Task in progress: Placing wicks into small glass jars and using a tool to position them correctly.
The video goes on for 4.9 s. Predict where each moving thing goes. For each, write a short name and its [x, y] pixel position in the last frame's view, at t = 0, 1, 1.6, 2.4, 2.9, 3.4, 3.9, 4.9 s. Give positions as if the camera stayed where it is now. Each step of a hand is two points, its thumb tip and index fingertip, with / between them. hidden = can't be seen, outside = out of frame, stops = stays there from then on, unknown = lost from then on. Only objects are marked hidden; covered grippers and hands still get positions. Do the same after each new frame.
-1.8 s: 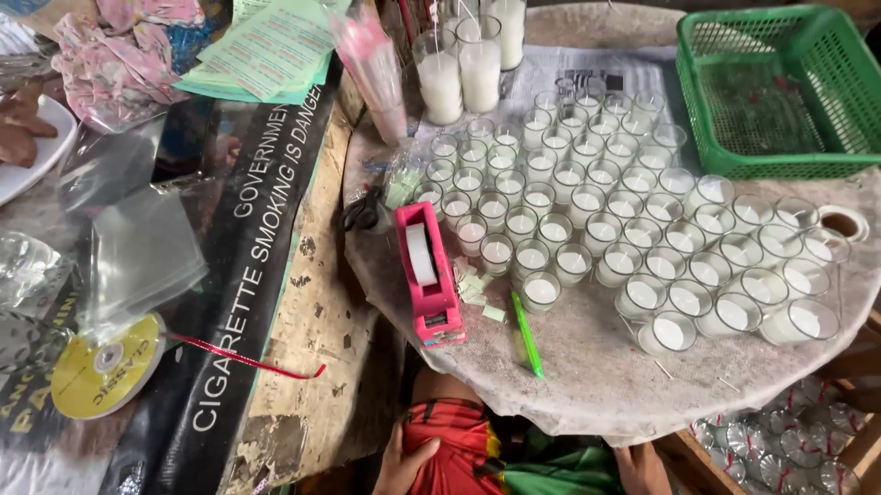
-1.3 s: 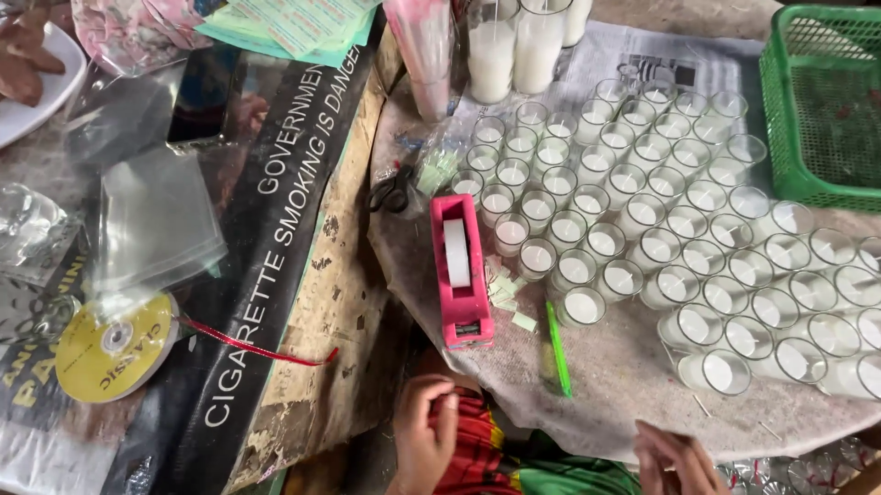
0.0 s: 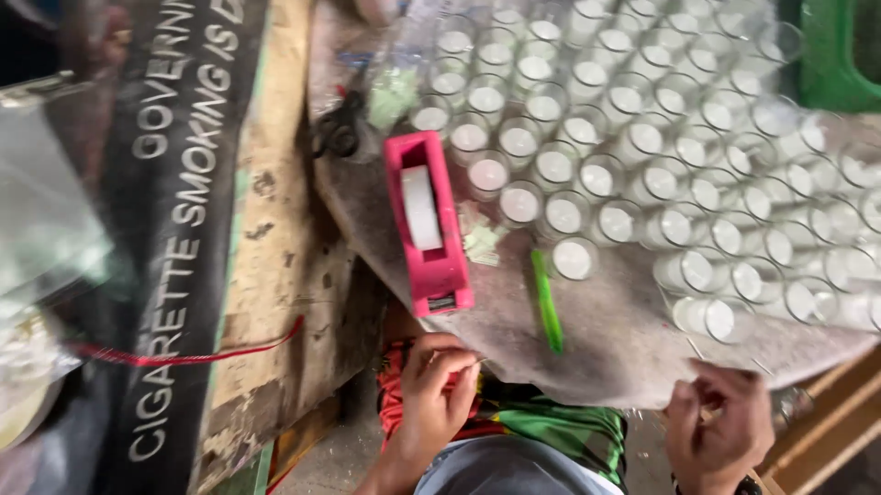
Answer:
small glass candle jar: [705, 318] [625, 354] [599, 355] [590, 362] [580, 354] [579, 355] [571, 348] [565, 350]
small pale green paper label: hidden [560, 359] [570, 366] [579, 391] [573, 373] [574, 382] [579, 362] [571, 362]
left hand: [475, 363]/[478, 360] [552, 360]/[551, 356] [567, 369]/[557, 370] [569, 384]/[564, 382] [563, 375]/[549, 376] [567, 377]/[551, 377] [572, 368]/[552, 380] [564, 368]/[538, 378]
right hand: [679, 379]/[695, 362] [657, 364]/[625, 324] [577, 383]/[612, 301] [584, 397]/[593, 313] [591, 402]/[601, 301] [584, 390]/[586, 303] [580, 371]/[578, 295] [576, 372]/[563, 299]

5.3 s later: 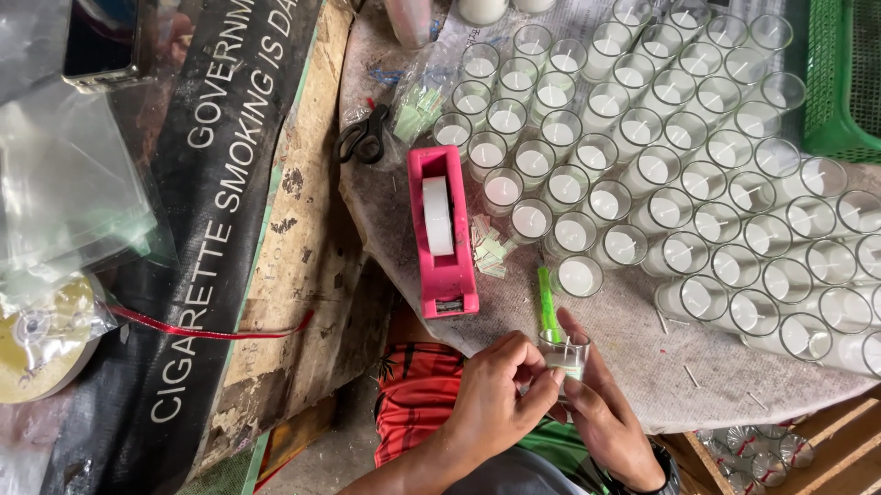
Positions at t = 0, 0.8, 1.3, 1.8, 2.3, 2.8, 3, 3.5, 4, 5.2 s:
small glass candle jar: [563, 360] [543, 364] [508, 342] [509, 334] [523, 364] [541, 377] [542, 381] stops
small pale green paper label: [564, 368] [541, 377] [507, 350] [507, 344] [521, 375] [540, 389] [540, 390] [544, 388] [543, 391] hidden
left hand: [557, 372]/[531, 378] [419, 290]/[408, 286] [446, 319]/[447, 328] [438, 333]/[434, 338] [452, 369]/[451, 382] [529, 403]/[508, 398] [534, 399]/[504, 391] [537, 388]/[507, 379] [537, 384]/[513, 373] [542, 381]/[505, 378]
right hand: [566, 381]/[561, 311] [551, 385]/[546, 306] [509, 362]/[514, 289] [508, 354]/[515, 288] [523, 380]/[526, 311] [541, 397]/[542, 329] [537, 403]/[542, 331] [540, 399]/[548, 327] [540, 416]/[547, 323] [544, 396]/[531, 331]

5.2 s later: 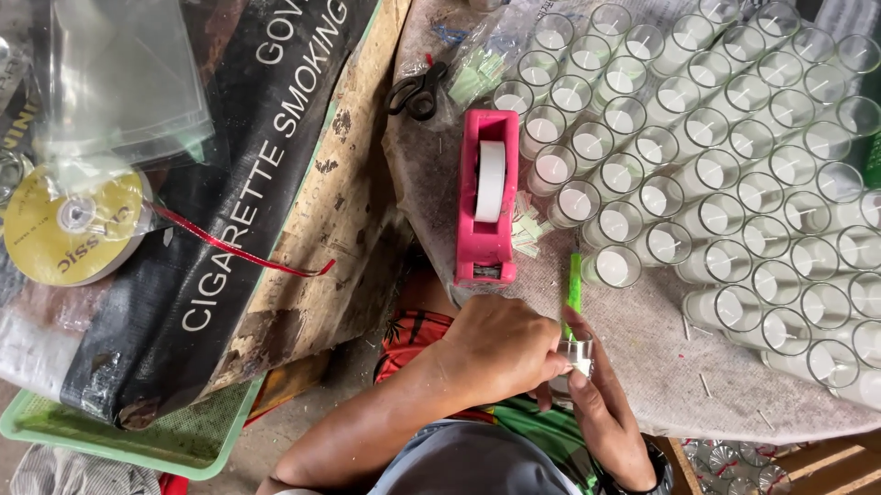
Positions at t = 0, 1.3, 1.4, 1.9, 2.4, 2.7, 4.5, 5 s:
small glass candle jar: [573, 364] [587, 373] [587, 374] [587, 371] [574, 402] [605, 404] [668, 286] [668, 286]
small pale green paper label: hidden [595, 388] [597, 389] [597, 390] [605, 435] hidden hidden hidden
left hand: [569, 361]/[530, 353] [577, 398]/[564, 344] [585, 398]/[573, 343] [588, 397]/[586, 353] [599, 451]/[592, 384] [629, 452]/[654, 389] [578, 381]/[563, 371] [573, 272]/[557, 248]
right hand: [576, 374]/[566, 312] [614, 385]/[586, 313] [611, 385]/[590, 313] [633, 367]/[586, 318] [639, 405]/[596, 341] [712, 415]/[673, 351] unknown

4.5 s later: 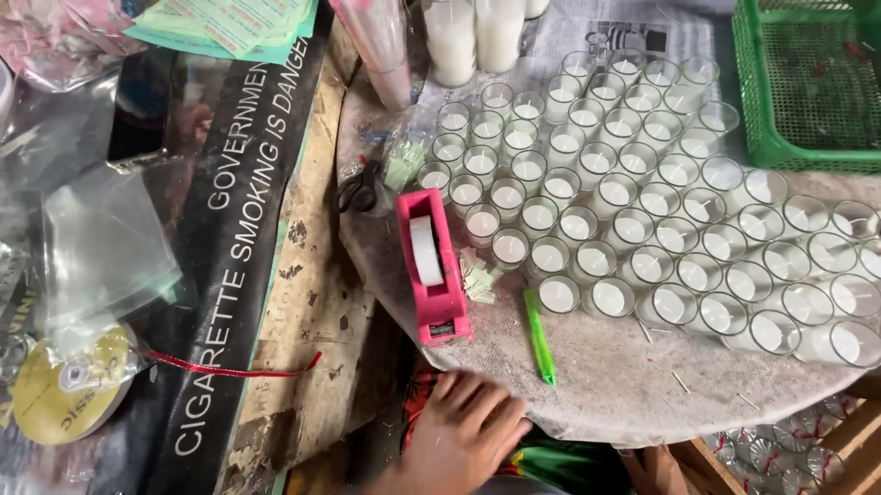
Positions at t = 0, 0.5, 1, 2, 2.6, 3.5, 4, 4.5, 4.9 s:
small glass candle jar: [668, 304] [668, 304] [668, 304] [668, 304] [668, 304] [668, 304] [668, 304] [663, 332] [639, 377]
small pale green paper label: hidden hidden hidden [562, 386] [587, 395] [577, 397] [563, 401] [574, 406] [582, 410]
left hand: [525, 414]/[511, 407] [516, 312]/[499, 294] [519, 316]/[520, 318] [556, 387]/[552, 387] [561, 397]/[550, 390] [537, 378]/[528, 385] [550, 395]/[546, 397] [543, 399]/[543, 400] [565, 403]/[560, 407]

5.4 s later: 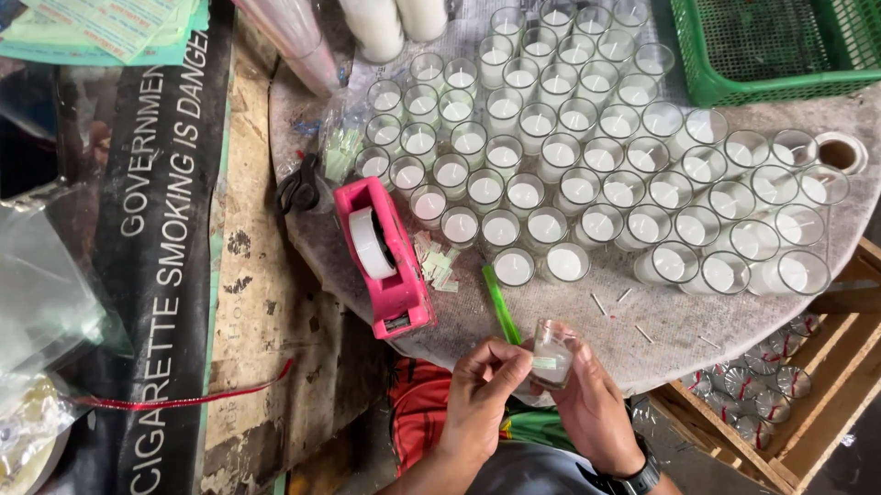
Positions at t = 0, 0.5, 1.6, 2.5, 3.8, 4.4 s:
small glass candle jar: [552, 353] [543, 353] [537, 357] [447, 352] [461, 354] [507, 375]
small pale green paper label: [544, 363] [544, 365] [545, 365] [450, 367] [465, 362] [510, 380]
left hand: [529, 360]/[525, 366] [529, 358]/[523, 373] [532, 365]/[516, 377] [378, 318]/[381, 316] [385, 382]/[386, 380] [496, 401]/[490, 369]
right hand: [583, 348]/[550, 326] [559, 365]/[540, 317] [549, 368]/[528, 322] [457, 357]/[438, 315] [471, 364]/[453, 321] [513, 387]/[496, 333]

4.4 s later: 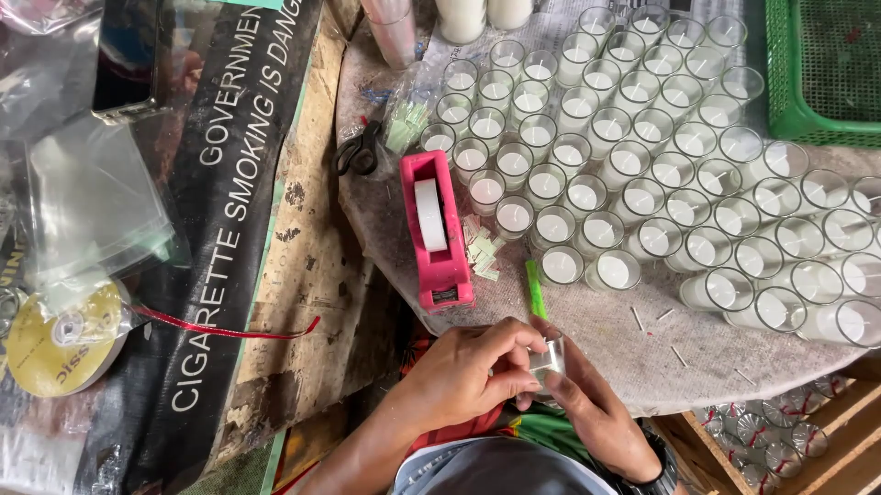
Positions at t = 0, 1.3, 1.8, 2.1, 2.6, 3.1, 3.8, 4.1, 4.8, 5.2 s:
small glass candle jar: [546, 362] [544, 366] [546, 369] [544, 368] [540, 372] [554, 370] [555, 386] [542, 383] [545, 389] [547, 403]
small pale green paper label: [545, 368] [543, 374] [546, 376] [542, 378] [540, 374] [555, 380] [563, 394] [563, 400] [563, 414] [562, 421]
left hand: [536, 382]/[537, 349] [540, 370]/[529, 333] [546, 370]/[527, 336] [543, 371]/[526, 335] [540, 370]/[522, 337] [551, 376]/[532, 333] [540, 412]/[539, 344] [539, 403]/[543, 334] [545, 414]/[545, 352] [554, 438]/[558, 367]
right hand: [550, 374]/[536, 322] [539, 397]/[528, 323] [537, 395]/[536, 326] [536, 394]/[538, 324] [544, 383]/[525, 330] [574, 367]/[534, 364] [584, 380]/[543, 368] [558, 390]/[548, 329] [565, 392]/[546, 341] [581, 387]/[541, 353]

